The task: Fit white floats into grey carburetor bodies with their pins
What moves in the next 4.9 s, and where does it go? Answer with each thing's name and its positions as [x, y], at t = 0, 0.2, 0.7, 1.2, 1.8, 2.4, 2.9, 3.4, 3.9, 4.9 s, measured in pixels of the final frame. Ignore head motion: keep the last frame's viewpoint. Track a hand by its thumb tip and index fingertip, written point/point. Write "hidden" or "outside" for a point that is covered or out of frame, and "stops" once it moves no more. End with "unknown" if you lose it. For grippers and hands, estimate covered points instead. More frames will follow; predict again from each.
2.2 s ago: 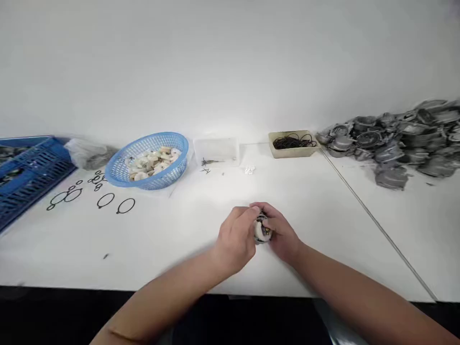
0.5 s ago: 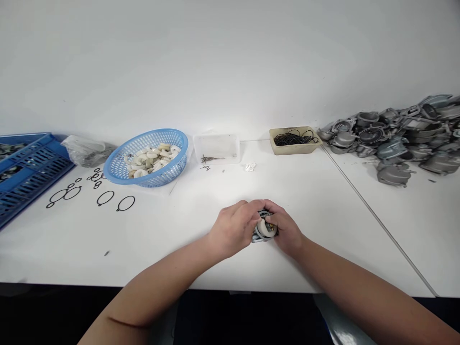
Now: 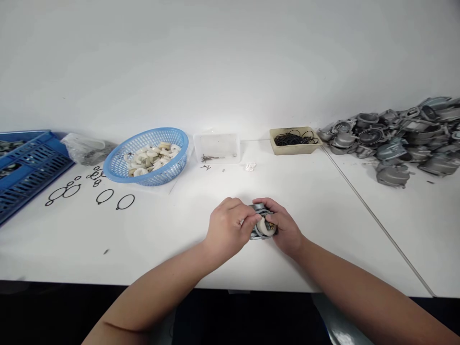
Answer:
grey carburetor body with white float: [263, 223] [263, 223] [263, 225] [262, 228] [261, 225] [262, 225] [262, 230] [259, 236] stops
left hand: [256, 213]/[254, 220] [256, 213]/[253, 224] [257, 216]/[254, 224] [252, 224]/[254, 230] [248, 218]/[248, 224] [249, 219]/[249, 226] [256, 225]/[247, 225] [253, 230]/[252, 224] stops
right hand: [265, 216]/[256, 205] [263, 217]/[256, 205] [262, 216]/[253, 208] [261, 221]/[252, 213] [262, 216]/[251, 207] [264, 210]/[254, 199] [265, 208]/[250, 204] [258, 208]/[244, 216] stops

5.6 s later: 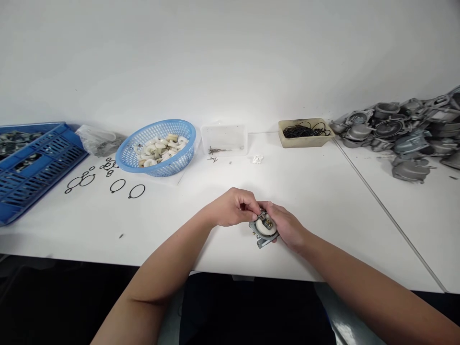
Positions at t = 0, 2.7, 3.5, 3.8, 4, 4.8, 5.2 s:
grey carburetor body with white float: [264, 228] [269, 214] [265, 200] [269, 201] [274, 206] [365, 175] [381, 153]
left hand: [257, 218]/[258, 218] [276, 234]/[276, 200] [269, 216]/[257, 183] [271, 216]/[261, 180] [272, 220]/[264, 182] [267, 213]/[262, 186] [265, 215]/[261, 188]
right hand: [264, 198]/[249, 207] [271, 196]/[262, 205] [270, 214]/[265, 186] [271, 217]/[268, 189] [274, 228]/[275, 195] [355, 173]/[364, 168] [379, 148]/[389, 146]

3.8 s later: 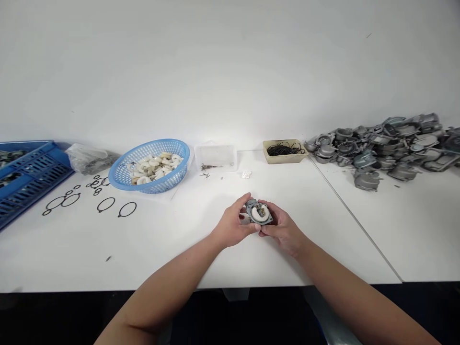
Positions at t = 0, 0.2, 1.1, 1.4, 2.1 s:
grey carburetor body with white float: [259, 213] [263, 217] [335, 187] [346, 168] [337, 167]
right hand: [261, 226]/[258, 202] [264, 237]/[264, 207] [327, 186]/[333, 181] [343, 164]/[351, 162] [337, 167]/[344, 165]

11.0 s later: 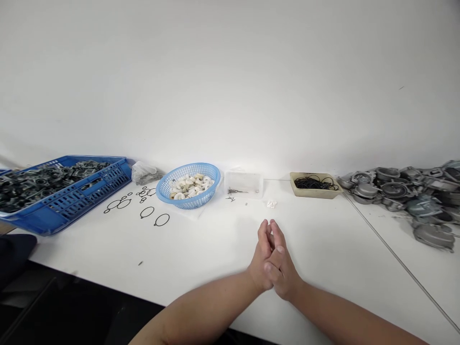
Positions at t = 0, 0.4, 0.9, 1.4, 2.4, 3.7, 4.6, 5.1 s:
left hand: [279, 246]/[267, 222] [274, 249]/[276, 246] [278, 256]/[275, 231] [277, 253]/[273, 231] [276, 254]/[280, 244] [276, 249]/[277, 237] [273, 243]/[277, 234] [271, 240]/[274, 232]
right hand: [264, 259]/[274, 225] [267, 250]/[270, 255] [268, 247]/[264, 246] [267, 244]/[263, 236] [266, 244]/[263, 239] stops

